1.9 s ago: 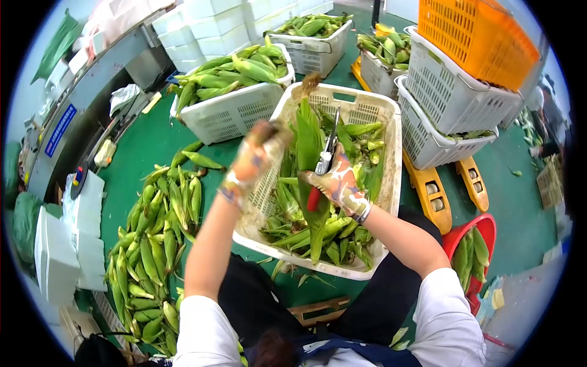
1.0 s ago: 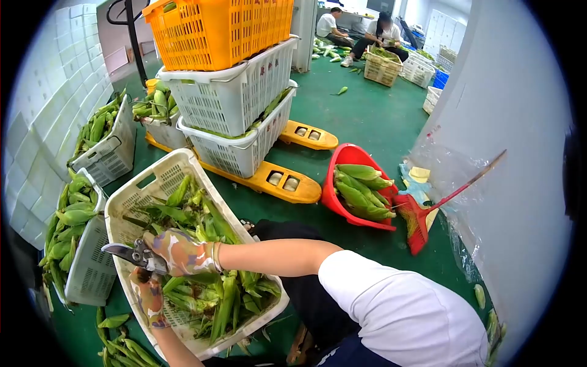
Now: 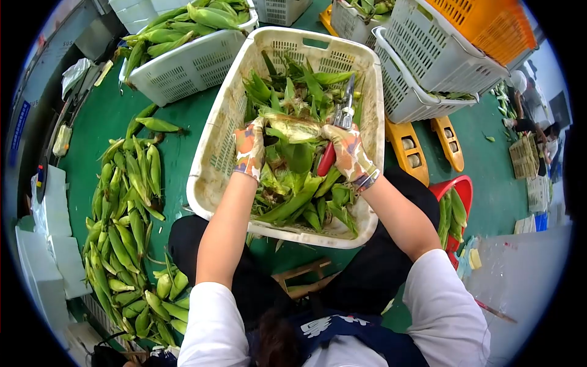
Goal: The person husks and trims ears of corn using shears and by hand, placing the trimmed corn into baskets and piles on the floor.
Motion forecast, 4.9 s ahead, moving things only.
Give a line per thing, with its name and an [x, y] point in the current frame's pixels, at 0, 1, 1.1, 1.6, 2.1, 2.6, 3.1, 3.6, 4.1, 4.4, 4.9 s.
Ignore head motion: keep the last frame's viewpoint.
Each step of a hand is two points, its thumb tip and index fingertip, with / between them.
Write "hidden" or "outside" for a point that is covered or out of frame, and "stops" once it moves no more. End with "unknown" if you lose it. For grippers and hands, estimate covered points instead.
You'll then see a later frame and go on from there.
red-handled pruning shears: [343, 117] [329, 154] [324, 155] [322, 136] [307, 186] [283, 150] [291, 150] [283, 167] [308, 120] [319, 123] [320, 160]
green ear of corn: [295, 142] [258, 176] [261, 178] [273, 185] [216, 133] [218, 126] [230, 129] [223, 162] [194, 163] [126, 245] hidden
left hand: [260, 120]/[264, 123] [277, 116]/[274, 111] [279, 127]/[279, 120] [282, 135]/[288, 132] [164, 95]/[172, 100] [152, 134]/[161, 127] [166, 150]/[180, 137] [149, 142]/[168, 140] [142, 182]/[155, 178] [97, 270]/[109, 274] [134, 284]/[129, 285]
right hand: [323, 127]/[330, 124] [332, 183]/[333, 140] [328, 186]/[328, 138] [331, 166]/[324, 146] [308, 216]/[300, 193] [268, 173]/[280, 165] [292, 165]/[303, 150] [292, 183]/[302, 158] [265, 152]/[278, 123] [313, 143]/[326, 123] [312, 169]/[314, 152]

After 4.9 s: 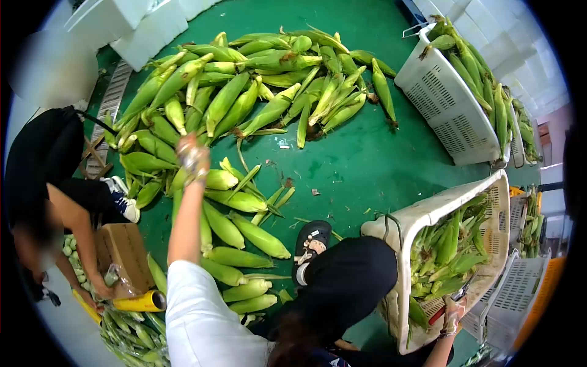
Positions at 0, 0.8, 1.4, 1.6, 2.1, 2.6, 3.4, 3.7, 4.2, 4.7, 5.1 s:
red-handled pruning shears: [454, 298] [500, 279] [502, 304] [511, 304] [506, 303] [500, 310] [494, 321] [501, 317] [514, 324] [465, 314] [467, 318]
green ear of corn: [197, 112] [453, 212] [489, 292] [492, 302] [484, 315] [487, 293] [490, 310] [486, 328] [485, 323] [448, 292] [448, 306]
left hand: [204, 149]/[196, 141] [436, 243]/[463, 203] [495, 294]/[509, 265] [490, 297]/[506, 276] [489, 301]/[495, 293] [499, 273]/[499, 260] [499, 292]/[495, 287] [499, 327]/[509, 308] [483, 329]/[499, 299] [468, 289]/[472, 264] [464, 307]/[465, 284]
right hand: [447, 297]/[456, 290] [475, 291]/[510, 260] [493, 307]/[506, 300] [507, 303]/[514, 299] [501, 307]/[507, 301] [497, 304]/[498, 302] [489, 321]/[491, 314] [495, 319]/[498, 309] [510, 322]/[513, 314] [454, 331]/[469, 306] [459, 331]/[467, 315]

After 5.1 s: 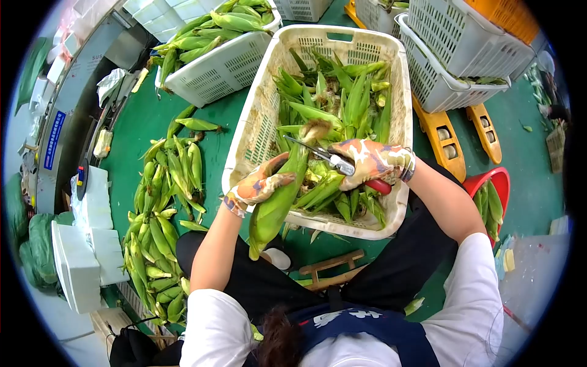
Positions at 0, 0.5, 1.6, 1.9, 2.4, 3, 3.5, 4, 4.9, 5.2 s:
red-handled pruning shears: [336, 161] [326, 178] [306, 155] [336, 122] [327, 116] [301, 135] [239, 198] [232, 282] [273, 217] [257, 235]
green ear of corn: [278, 195] [224, 140] [244, 137] [230, 144] [272, 144] [220, 194] [173, 225] [171, 298] [204, 253] [211, 240]
left hand: [288, 176]/[287, 155] [191, 119]/[198, 121] [192, 139]/[202, 133] [180, 130]/[190, 125] [234, 131]/[246, 129] [149, 186]/[151, 180] [133, 227]/[136, 223] [136, 297]/[135, 292] [144, 237]/[163, 219] [168, 226]/[173, 218]
right hand: [341, 182]/[337, 158] [324, 204]/[331, 188] [310, 178]/[316, 168] [322, 155]/[337, 140] [297, 160]/[304, 122] [296, 178]/[282, 161] [222, 213]/[222, 181] [223, 280]/[221, 263] [247, 247]/[256, 217] [246, 257]/[256, 212]

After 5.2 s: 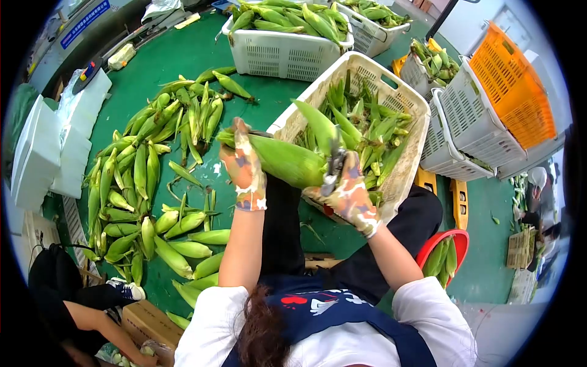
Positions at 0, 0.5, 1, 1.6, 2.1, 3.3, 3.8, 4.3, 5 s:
red-handled pruning shears: [332, 171] [374, 145] [284, 158] [382, 138] [339, 215] [352, 155] [352, 155] [435, 101] [433, 117]
green ear of corn: [283, 161] [270, 164] [260, 164] [246, 167] [278, 163] hidden hidden hidden hidden
green ear of corn: hidden hidden hidden hidden hidden [186, 117] [206, 104] [376, 107] [417, 137]
left hand: [241, 132]/[244, 129] [204, 130]/[230, 130] [214, 129]/[244, 132] [179, 155]/[195, 158] [213, 100]/[226, 123] [184, 152]/[177, 150] [212, 130]/[209, 128] [283, 131]/[292, 116] [400, 143]/[395, 122]
right hand: [310, 188]/[339, 154] [359, 149]/[372, 138] [282, 165]/[294, 139] [368, 148]/[387, 136] [335, 242]/[331, 224] [344, 169]/[349, 169] [341, 168]/[345, 164] [417, 105]/[411, 94] [420, 119]/[427, 106]

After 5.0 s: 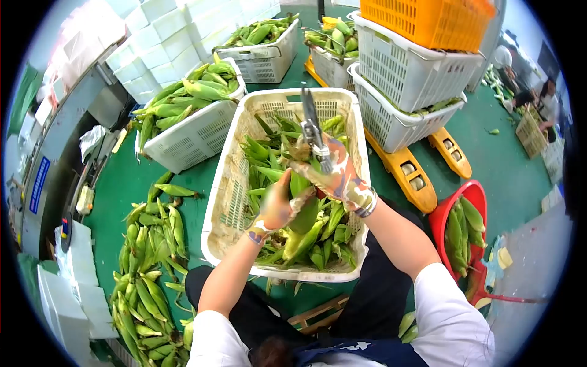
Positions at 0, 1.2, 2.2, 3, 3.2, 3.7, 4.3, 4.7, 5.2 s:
red-handled pruning shears: [317, 145] [324, 166] [318, 196] [284, 209] [292, 227] [312, 202] [284, 90] [292, 181] [304, 200]
green ear of corn: [303, 197] [281, 200] [276, 216] [260, 215] [256, 220] [256, 214] [258, 208] [233, 189] [257, 213]
left hand: [307, 194]/[294, 168] [260, 175]/[255, 173] [244, 189]/[255, 189] [248, 192]/[254, 186] [249, 196]/[254, 195] [249, 191]/[255, 184] [284, 205]/[270, 174] [242, 169]/[236, 153] [279, 200]/[272, 184]
right hand: [299, 166]/[303, 136] [306, 176]/[313, 171] [308, 207]/[312, 199] [276, 219]/[275, 204] [292, 237]/[288, 222] [296, 225]/[297, 215] [264, 120]/[263, 122] [294, 201]/[298, 166] [307, 218]/[305, 193]

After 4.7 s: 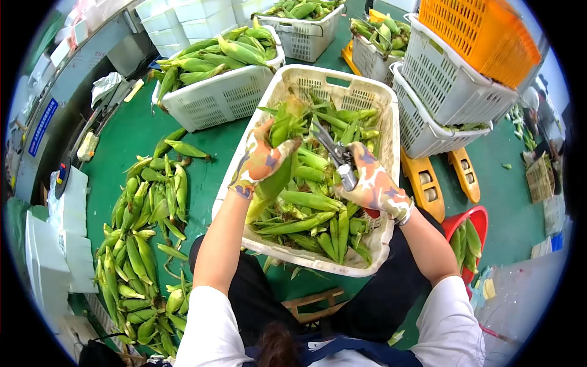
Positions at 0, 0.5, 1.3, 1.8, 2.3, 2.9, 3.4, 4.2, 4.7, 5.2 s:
red-handled pruning shears: [342, 165] [347, 188] [341, 193] [328, 201] [314, 172] [328, 190] [302, 183] [351, 159] [328, 207] [332, 211]
green ear of corn: [277, 161] [295, 193] [290, 200] [253, 144] [261, 141] [246, 150] [259, 162] [167, 212] [177, 352] hidden
left hand: [286, 140]/[282, 121] [319, 182]/[311, 163] [299, 193]/[296, 167] [209, 126]/[216, 124] [212, 144]/[220, 143] [196, 135]/[202, 134] [220, 130]/[218, 134] [119, 223]/[126, 224] [151, 329]/[152, 334] [172, 209]/[171, 212]
right hand: [340, 187]/[350, 151] [347, 207]/[348, 180] [346, 219]/[341, 189] [321, 225]/[328, 206] [301, 194]/[315, 174] [329, 203]/[337, 191] [307, 193]/[317, 180] [345, 181]/[355, 163] [326, 226]/[334, 200] [330, 228]/[329, 210]

